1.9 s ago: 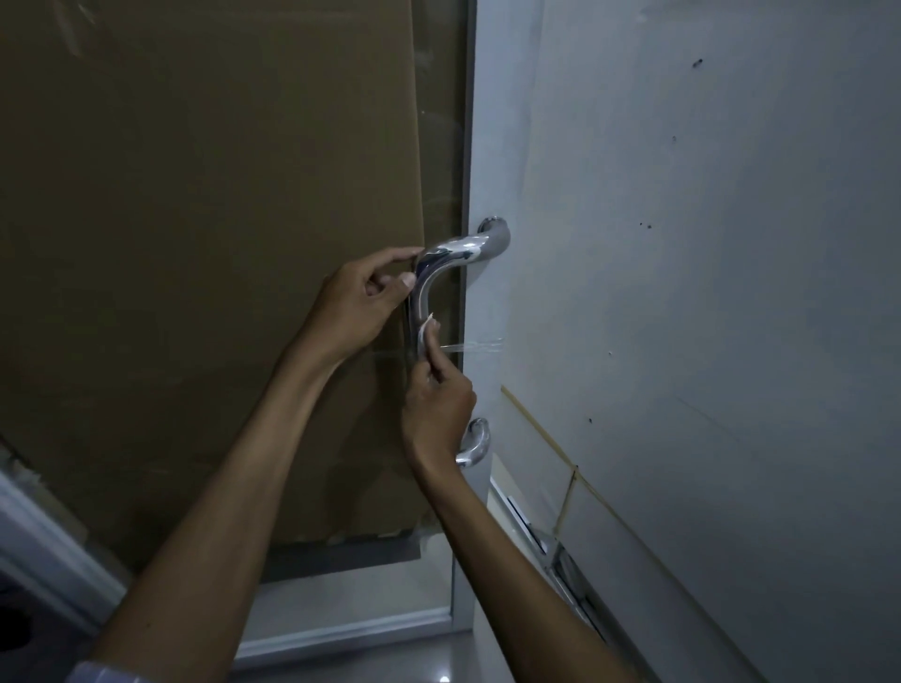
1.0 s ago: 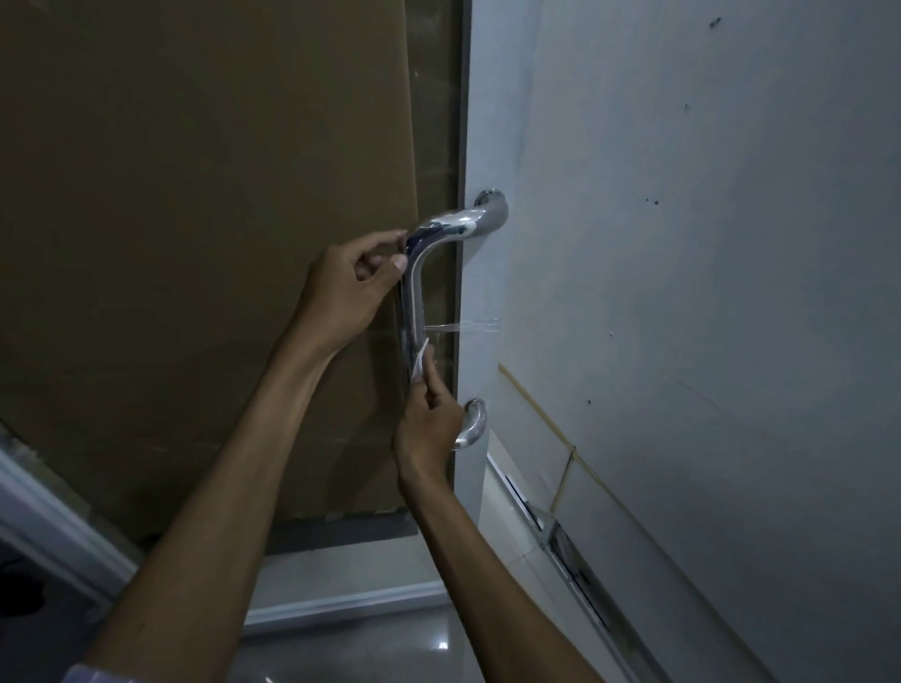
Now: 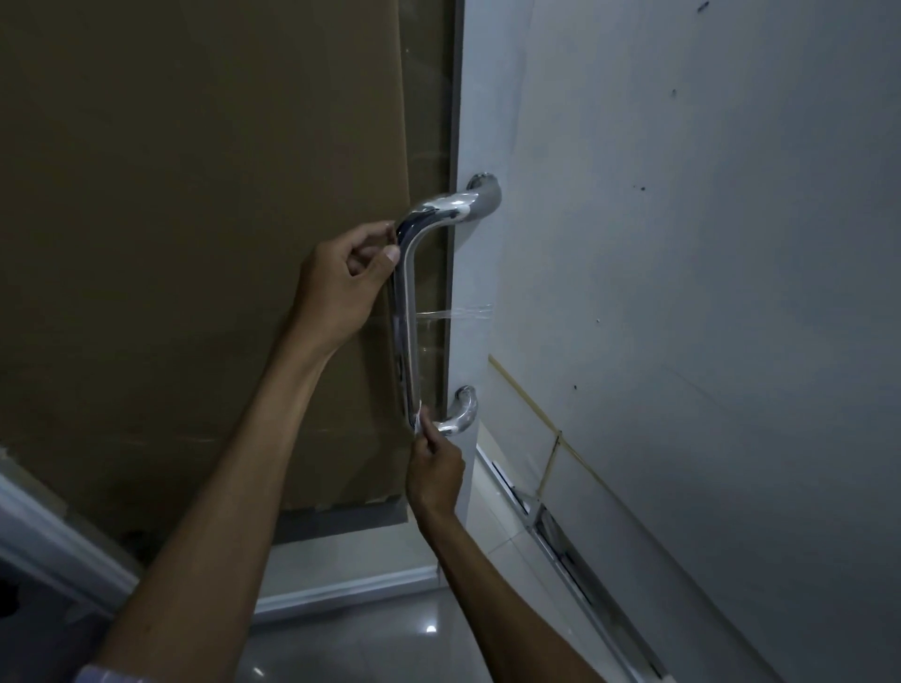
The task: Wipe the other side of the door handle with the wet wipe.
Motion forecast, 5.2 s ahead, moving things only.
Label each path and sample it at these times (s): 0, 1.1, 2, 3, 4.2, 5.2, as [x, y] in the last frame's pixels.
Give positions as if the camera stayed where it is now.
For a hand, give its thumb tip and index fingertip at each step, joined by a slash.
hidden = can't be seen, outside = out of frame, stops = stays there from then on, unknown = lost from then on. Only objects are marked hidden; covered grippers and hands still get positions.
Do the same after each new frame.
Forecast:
white wet wipe: [418, 418] [454, 412] [464, 393] [471, 396] [482, 352] [458, 138]
left hand: [392, 250]/[398, 222] [392, 249]/[393, 224] [393, 251]/[394, 220] [392, 252]/[398, 225] [382, 242]/[391, 210] [454, 139]/[451, 150]
right hand: [423, 428]/[423, 406] [474, 433]/[454, 403] [482, 406]/[457, 389] [474, 399]/[466, 398] [499, 354]/[489, 334] [580, 193]/[589, 149]

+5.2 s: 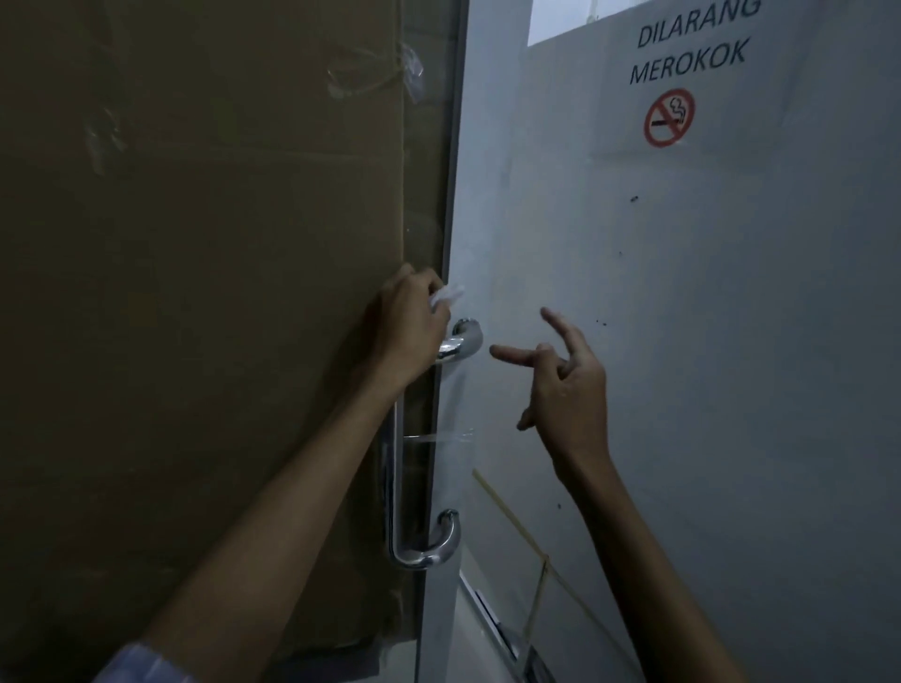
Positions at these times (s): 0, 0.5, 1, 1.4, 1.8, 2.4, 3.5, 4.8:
white wet wipe: [446, 296] [470, 328] [472, 327] [463, 347] [456, 362] [439, 351] [413, 351] [378, 354]
left hand: [443, 296]/[441, 304] [479, 335]/[475, 346] [471, 345]/[477, 328] [461, 355]/[464, 340] [463, 341]/[459, 338] [445, 349]/[440, 322] [424, 350]/[423, 340] [371, 373]/[383, 378]
right hand: [547, 346]/[552, 311] [521, 327]/[504, 314] [498, 320]/[478, 312] [478, 346]/[459, 317] [496, 345]/[468, 320] [488, 346]/[465, 320] [483, 348]/[460, 323] [391, 390]/[371, 342]

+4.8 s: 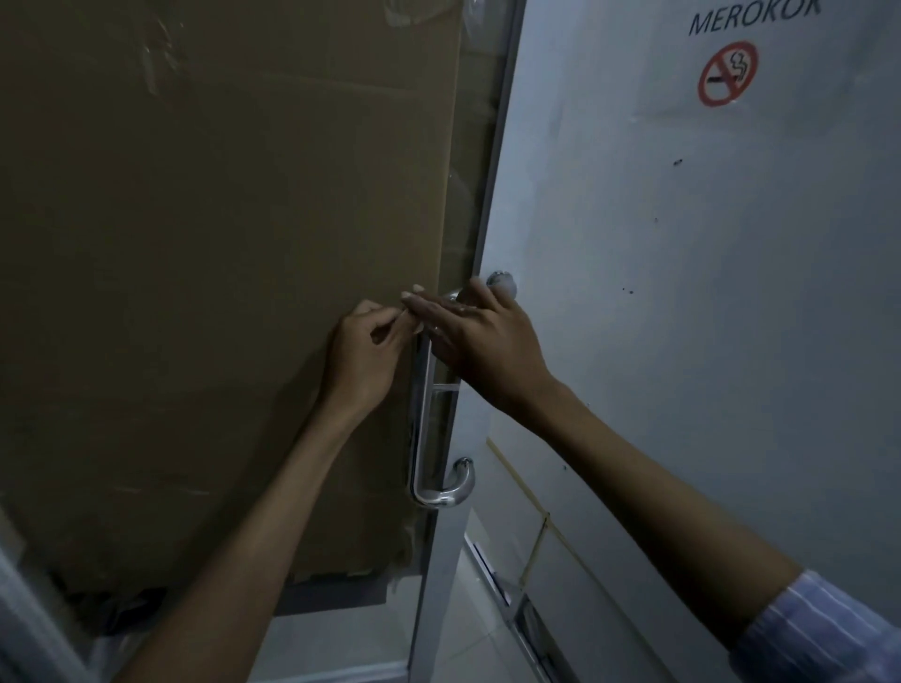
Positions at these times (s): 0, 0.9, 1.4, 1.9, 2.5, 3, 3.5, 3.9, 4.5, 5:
white wet wipe: [418, 299] [419, 303] [444, 307] [428, 355] [424, 405] [432, 371] [429, 371] [442, 315] [498, 277] [499, 277]
left hand: [411, 316]/[421, 323] [384, 288]/[408, 301] [392, 342]/[418, 340] [381, 331]/[418, 346] [382, 335]/[415, 349] [385, 332]/[416, 344] [387, 333]/[417, 347] [401, 318]/[421, 323] [454, 292]/[451, 289] [468, 286]/[456, 285]
right hand: [429, 334]/[412, 286] [425, 294]/[421, 297] [457, 332]/[419, 303] [445, 372]/[411, 354] [446, 425]/[409, 414] [446, 398]/[412, 384] [441, 396]/[410, 384] [444, 345]/[415, 324] [507, 304]/[489, 269] [515, 277]/[491, 271]

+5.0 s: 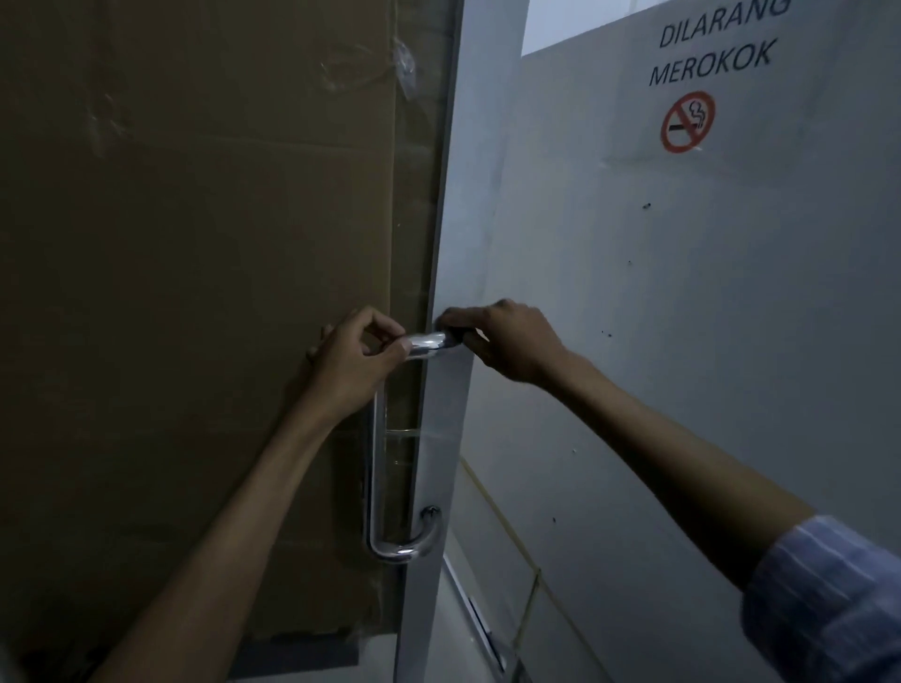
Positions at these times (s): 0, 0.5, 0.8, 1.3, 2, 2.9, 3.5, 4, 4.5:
white wet wipe: [450, 325] [442, 331] [419, 336] [400, 321] hidden [359, 389] [361, 395] [362, 394] [376, 353]
left hand: [410, 337]/[400, 336] [408, 342]/[402, 337] [404, 344]/[397, 332] [392, 317]/[400, 314] [376, 350]/[390, 365] [348, 390]/[363, 379] [361, 388]/[369, 396] [364, 392]/[364, 387] [387, 354]/[381, 354]
right hand: [466, 326]/[442, 320] [449, 326]/[434, 329] [434, 326]/[428, 333] [400, 313]/[403, 302] [416, 334]/[428, 323] [422, 336]/[429, 330] stops

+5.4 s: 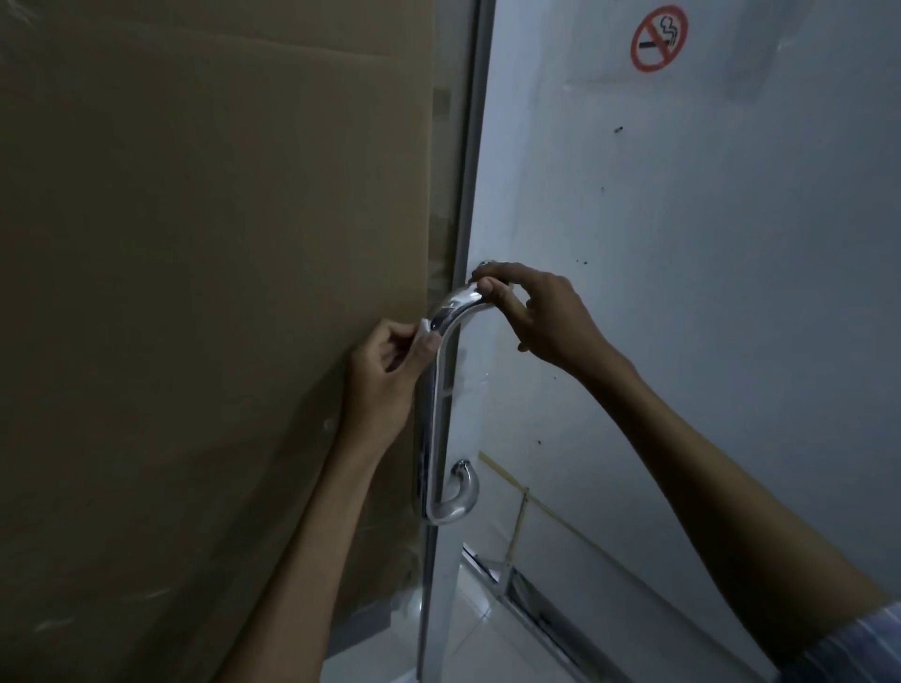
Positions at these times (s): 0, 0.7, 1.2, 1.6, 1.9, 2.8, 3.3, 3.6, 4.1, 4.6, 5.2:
white wet wipe: [424, 331] [408, 410] [411, 362] [409, 429] [406, 450] [405, 512] [390, 417] [421, 384] [446, 338] [438, 408] [430, 470]
left hand: [435, 337]/[430, 338] [405, 408]/[426, 419] [409, 362]/[435, 357] [406, 431]/[428, 438] [405, 451]/[426, 448] [409, 510]/[425, 510] [366, 412]/[385, 414] [396, 365]/[420, 364] [388, 358]/[417, 352] [397, 389]/[416, 391] [400, 418]/[414, 416]
right hand: [485, 278]/[479, 275] [484, 278]/[478, 273] [482, 279]/[476, 275] [482, 278]/[478, 275] [482, 278]/[479, 272] [482, 276]/[479, 273] [448, 369]/[448, 332] [429, 406]/[410, 357] [467, 367]/[420, 348] [459, 419]/[410, 416] [459, 476]/[411, 471]

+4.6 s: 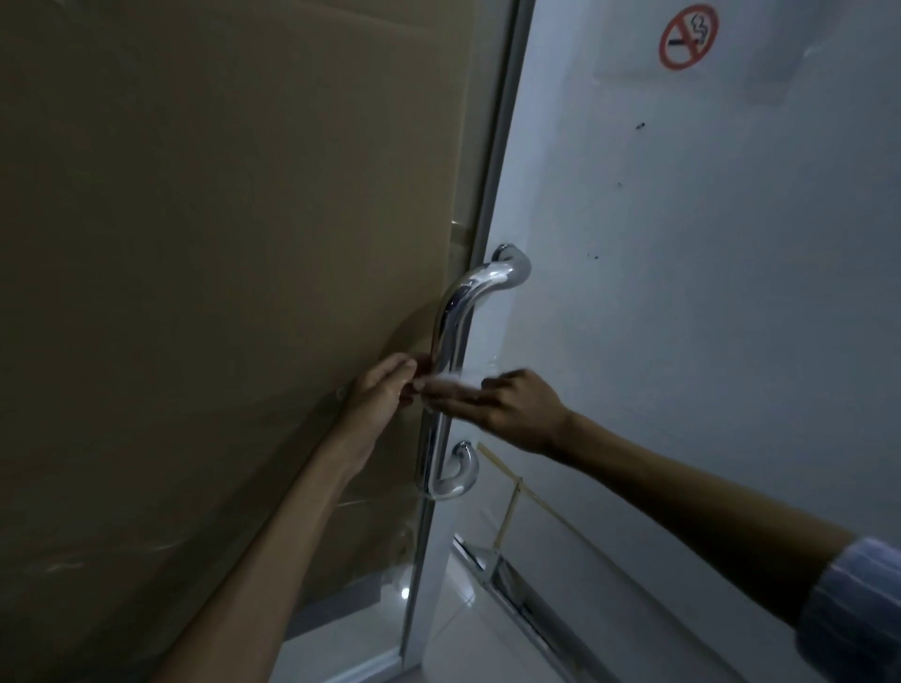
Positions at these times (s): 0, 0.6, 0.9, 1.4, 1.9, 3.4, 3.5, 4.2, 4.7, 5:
white wet wipe: [449, 383] [435, 444] [431, 473] [466, 465] [441, 471] [470, 446] [484, 445] [484, 448] [482, 464] [480, 465]
left hand: [411, 362]/[430, 364] [411, 391]/[426, 389] [413, 402]/[426, 404] [405, 417]/[418, 411] [427, 405]/[441, 407] [423, 416]/[446, 430] [420, 421]/[444, 432] [428, 417]/[440, 434] [418, 418]/[438, 435] [418, 417]/[442, 434]
right hand: [468, 395]/[422, 389] [463, 452]/[417, 444] [455, 481]/[415, 474] [483, 472]/[462, 458] [443, 483]/[435, 457] [488, 451]/[472, 437] [501, 453]/[484, 441] [491, 460]/[475, 449] [487, 472]/[475, 460] [485, 477]/[474, 462]

